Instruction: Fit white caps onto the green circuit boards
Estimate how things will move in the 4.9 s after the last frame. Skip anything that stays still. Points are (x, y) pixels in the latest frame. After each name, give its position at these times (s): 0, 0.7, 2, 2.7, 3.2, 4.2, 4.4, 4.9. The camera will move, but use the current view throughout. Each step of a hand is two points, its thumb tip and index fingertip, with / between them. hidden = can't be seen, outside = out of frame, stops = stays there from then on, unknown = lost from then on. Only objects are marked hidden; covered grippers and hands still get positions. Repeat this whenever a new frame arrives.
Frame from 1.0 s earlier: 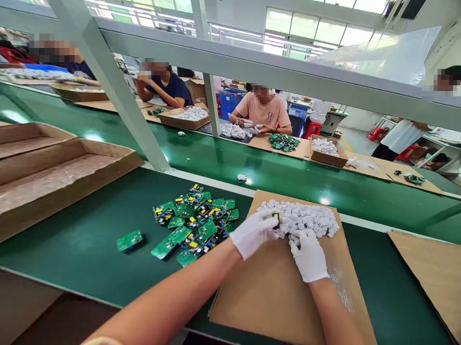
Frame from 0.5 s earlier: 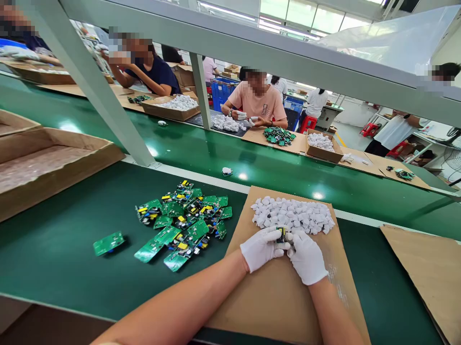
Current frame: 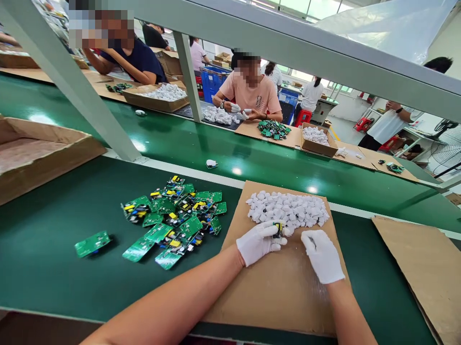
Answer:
green circuit board: (279, 230) (280, 232) (282, 241) (282, 234) (286, 238) (284, 234) stops
white plastic cap: hidden hidden (289, 242) (300, 241) (292, 243) (291, 237) (290, 237) (287, 238)
right hand: (302, 238)/(299, 237) (293, 274)/(294, 245) (300, 236)/(290, 241) (310, 233)/(307, 241) (302, 238)/(292, 242) (297, 242)/(296, 236) (296, 244)/(293, 236) (289, 245)/(286, 232)

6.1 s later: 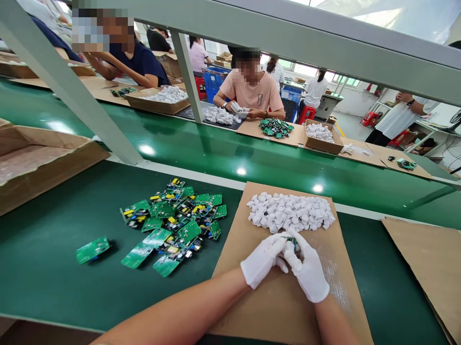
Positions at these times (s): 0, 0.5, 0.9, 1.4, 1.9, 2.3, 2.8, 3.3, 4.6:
green circuit board: (292, 244) (292, 246) (289, 247) (295, 254) (294, 254) (296, 254) (297, 247) (294, 244) (299, 244)
white plastic cap: (289, 247) (289, 251) (288, 253) (298, 252) hidden hidden hidden hidden (298, 250)
left hand: (291, 240)/(298, 244) (292, 244)/(300, 248) (298, 253)/(298, 253) (293, 252)/(297, 252) (290, 248)/(293, 250) (292, 251)/(293, 250) (294, 248)/(298, 248) stops
right hand: (288, 249)/(291, 228) (290, 247)/(288, 229) (294, 244)/(283, 234) (300, 242)/(288, 234) (288, 251)/(288, 232) (289, 248)/(286, 234) (290, 245)/(285, 233) (290, 244)/(284, 233) (296, 246)/(287, 230)

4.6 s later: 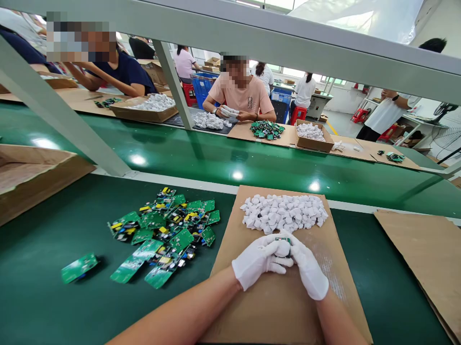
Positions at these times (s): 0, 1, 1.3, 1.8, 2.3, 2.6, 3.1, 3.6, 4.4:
green circuit board: (284, 242) hidden hidden (217, 178) stops
white plastic cap: (283, 248) hidden hidden (216, 174) stops
green circuit board: hidden hidden hidden hidden (223, 225) (267, 239) (269, 245) (269, 245) (271, 251)
white plastic cap: hidden hidden hidden hidden hidden hidden hidden (286, 238) (290, 255)
left hand: (288, 245)/(291, 249) (267, 192)/(260, 180) (247, 173)/(242, 167) (200, 247)/(217, 233) (232, 224)/(228, 229) (270, 228)/(276, 231) (274, 241)/(277, 235) (274, 241)/(278, 235) (282, 263)/(276, 251)
right hand: (290, 245)/(281, 230) (295, 238)/(289, 223) (285, 242)/(280, 229) (278, 249)/(273, 236) (290, 240)/(287, 230) (291, 238)/(289, 225) (286, 243)/(285, 232) (288, 245)/(286, 237) (288, 257)/(286, 251)

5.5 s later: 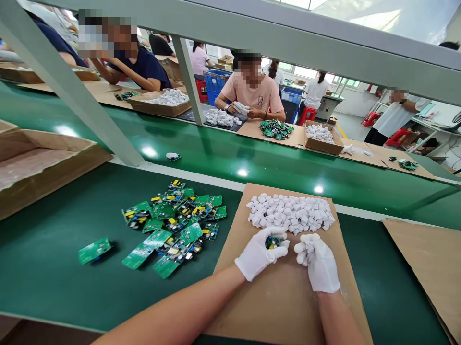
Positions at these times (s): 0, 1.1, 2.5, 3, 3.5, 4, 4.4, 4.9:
green circuit board: (274, 242) (276, 246) (280, 242) (281, 247) (284, 246) (282, 247) (284, 249) (285, 250)
white plastic cap: (300, 248) hidden (298, 251) (290, 249) (291, 252) (288, 252) hidden hidden
left hand: (287, 251)/(285, 235) (284, 251)/(285, 236) (285, 246)/(287, 236) (286, 256)/(289, 239) (289, 252)/(294, 246) (289, 251)/(294, 250) (295, 256)/(296, 259) (294, 261)/(298, 260)
right hand: (314, 234)/(302, 237) (300, 276)/(302, 249) (311, 250)/(303, 245) (296, 257)/(295, 250) (293, 256)/(291, 250) (293, 258)/(287, 243) (287, 257)/(283, 253) (286, 256)/(287, 233)

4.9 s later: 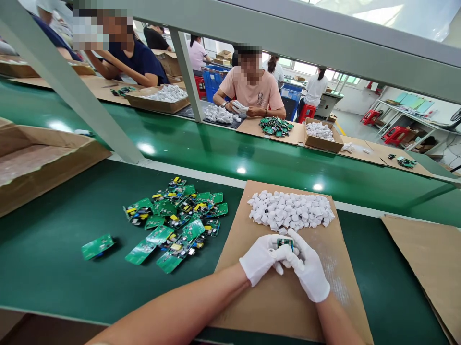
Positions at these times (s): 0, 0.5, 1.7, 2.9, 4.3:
left hand: (296, 256)/(299, 255) (297, 249)/(299, 257) (288, 248)/(291, 246) (294, 247)/(293, 251) (294, 247)/(296, 248)
right hand: (287, 251)/(289, 229) (289, 252)/(288, 233) (288, 251)/(286, 233) (288, 255)/(286, 244) (293, 246)/(286, 230)

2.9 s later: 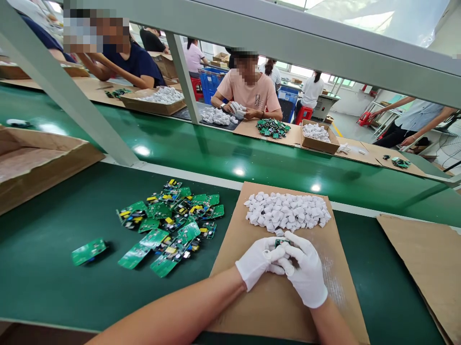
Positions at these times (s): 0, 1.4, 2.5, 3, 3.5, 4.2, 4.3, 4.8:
green circuit board: (280, 244) (287, 244) hidden (184, 166) stops
white plastic cap: hidden (288, 252) hidden (182, 163) stops
green circuit board: hidden hidden hidden (218, 211) (239, 204) (285, 256) stops
left hand: (290, 248)/(289, 253) (290, 248)/(292, 249) (250, 172)/(243, 171) (221, 219)/(224, 210) (244, 208)/(244, 211) (284, 265)/(288, 252) stops
right hand: (285, 256)/(282, 246) (289, 247)/(282, 232) (288, 250)/(285, 232) (280, 255)/(276, 239) (288, 249)/(284, 235) (304, 222)/(303, 204) (303, 223)/(303, 208) (303, 226)/(303, 216)

